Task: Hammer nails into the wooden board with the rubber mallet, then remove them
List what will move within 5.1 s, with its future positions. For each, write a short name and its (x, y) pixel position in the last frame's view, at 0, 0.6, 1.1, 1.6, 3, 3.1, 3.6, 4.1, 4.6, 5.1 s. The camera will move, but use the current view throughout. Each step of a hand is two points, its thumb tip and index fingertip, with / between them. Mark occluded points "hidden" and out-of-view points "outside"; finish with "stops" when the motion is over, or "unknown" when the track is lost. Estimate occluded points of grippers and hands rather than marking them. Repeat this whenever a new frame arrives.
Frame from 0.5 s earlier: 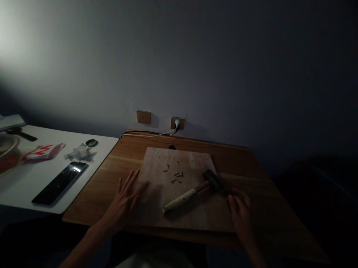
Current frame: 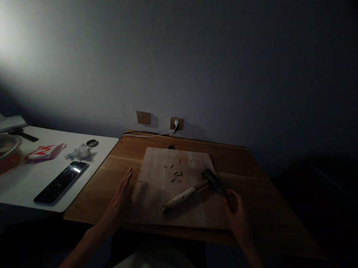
rubber mallet with black head and white grip: (192, 191) (192, 191) (192, 191) (192, 191) (193, 193) (193, 193) (191, 190) (163, 185) (121, 175) (126, 177)
pale square wooden board: (177, 184) (170, 181) (144, 170) (142, 171) (180, 187) stops
left hand: (129, 192)/(130, 173) (135, 195)/(139, 182) (106, 181)/(110, 173) (108, 179)/(106, 168) (179, 209)/(182, 197) (179, 208)/(182, 196) (175, 204)/(182, 193) (156, 199)/(155, 199) (121, 187)/(120, 190) (124, 191)/(121, 196)
right hand: (225, 197)/(227, 192) (206, 199)/(208, 192) (174, 199)/(172, 191) (174, 200)/(171, 190) (218, 198)/(225, 187) (216, 198)/(223, 186) (215, 189)/(217, 179) (190, 171)/(193, 157) (190, 172)/(187, 170) (177, 174)/(176, 175)

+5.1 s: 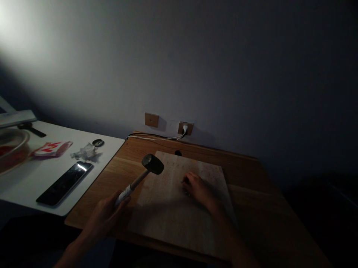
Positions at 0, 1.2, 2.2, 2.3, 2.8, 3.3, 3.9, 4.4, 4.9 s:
rubber mallet with black head and white grip: (133, 186) (135, 178) (138, 176) (140, 175) (150, 169) (149, 169) (145, 172) stops
left hand: (128, 199)/(125, 203) (133, 189)/(128, 196) (136, 185)/(133, 191) (137, 184)/(134, 190) (142, 179)/(137, 182) (145, 178)/(141, 184) (144, 183)/(140, 187) stops
right hand: (184, 183)/(183, 184) (174, 163)/(170, 162) (169, 163)/(166, 161) (169, 163)/(166, 159) (171, 166)/(171, 153) (186, 184)/(182, 184) (177, 165)/(169, 159) (175, 164)/(168, 159) (175, 163)/(171, 158)

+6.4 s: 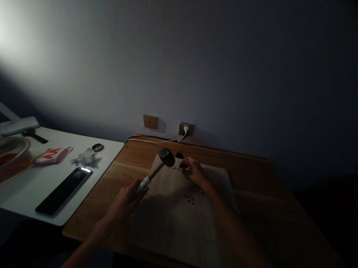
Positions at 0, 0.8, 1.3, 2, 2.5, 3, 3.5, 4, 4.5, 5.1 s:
rubber mallet with black head and white grip: (150, 177) (148, 179) (149, 178) (162, 175) (157, 175) (154, 178) (154, 179) (159, 177) (170, 176) (165, 184)
small metal nail: hidden hidden hidden hidden (194, 176) (185, 168) (185, 168) (184, 169) hidden hidden
left hand: (146, 190)/(142, 194) (145, 190)/(141, 195) (146, 189)/(141, 194) (156, 186)/(154, 186) (156, 186)/(150, 192) (153, 189)/(147, 194) (153, 190)/(148, 194) (154, 188)/(150, 192) (164, 187)/(160, 189) (163, 195)/(158, 200)
right hand: (184, 170)/(179, 169) (182, 169)/(176, 167) (181, 169)/(176, 162) (199, 176)/(195, 166) (196, 178)/(190, 175) (189, 171)/(180, 163) (188, 171)/(179, 163) (184, 171)/(182, 163) (202, 176)/(202, 166) (191, 194)/(183, 189)

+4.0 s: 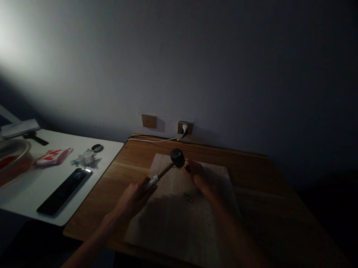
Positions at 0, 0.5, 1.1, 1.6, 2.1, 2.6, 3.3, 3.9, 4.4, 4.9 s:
rubber mallet with black head and white grip: (158, 176) (169, 175) (164, 183) (163, 183) (164, 181) (173, 175) (171, 176) (170, 178) (172, 182) (177, 179)
left hand: (153, 187)/(150, 191) (163, 186)/(160, 188) (162, 194)/(157, 199) (161, 193)/(158, 199) (162, 191)/(158, 197) (168, 184)/(165, 188) (170, 185)/(164, 192) (168, 189)/(165, 193) (169, 192)/(167, 196) (174, 189)/(169, 193)
right hand: (184, 170)/(181, 162) (201, 174)/(201, 165) (190, 193)/(183, 188) (194, 170)/(187, 165) (192, 170)/(187, 163) (190, 170)/(191, 164) (191, 189)/(183, 189) (202, 172)/(195, 164) (200, 173)/(194, 167) (198, 172)/(197, 162)

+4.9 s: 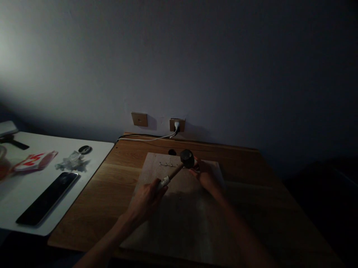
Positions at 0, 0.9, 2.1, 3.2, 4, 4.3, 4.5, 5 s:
rubber mallet with black head and white grip: (169, 178) (168, 179) (166, 178) (183, 176) (172, 179) stops
small metal nail: hidden hidden hidden hidden hidden (183, 201) (207, 169) (205, 169)
left hand: (165, 188)/(162, 193) (166, 188)/(162, 193) (164, 188)/(161, 192) (177, 185)/(173, 187) (169, 189)/(164, 192) stops
right hand: (191, 169)/(189, 160) (190, 191)/(181, 188) (199, 169)/(194, 161) (204, 171)/(209, 159) (181, 217)/(180, 219) (188, 204)/(184, 205) (207, 171)/(203, 169) (207, 170)/(202, 168)

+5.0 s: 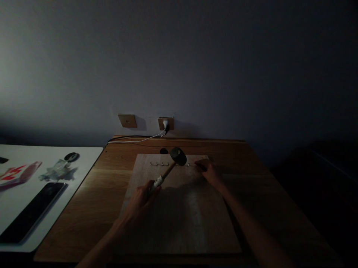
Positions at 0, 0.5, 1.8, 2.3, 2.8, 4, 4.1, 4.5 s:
rubber mallet with black head and white grip: (162, 177) (163, 178) (162, 183) (180, 197) (255, 192) stops
pale square wooden board: (173, 197) (173, 197) (173, 197) (173, 197) (172, 196) (238, 191) (238, 190) (214, 189)
left hand: (159, 188)/(158, 192) (160, 189)/(158, 192) (153, 197)/(155, 194) (158, 218)/(171, 201) (154, 216)/(158, 201) (205, 221)/(215, 202) (209, 224)/(219, 207) (176, 207)/(186, 203)
right hand: (198, 166)/(193, 164) (196, 164)/(193, 164) (205, 169)/(206, 159) (217, 185)/(217, 179) (218, 202)/(220, 188) (292, 208)/(293, 201) (288, 207)/(289, 202) (269, 209)/(269, 208)

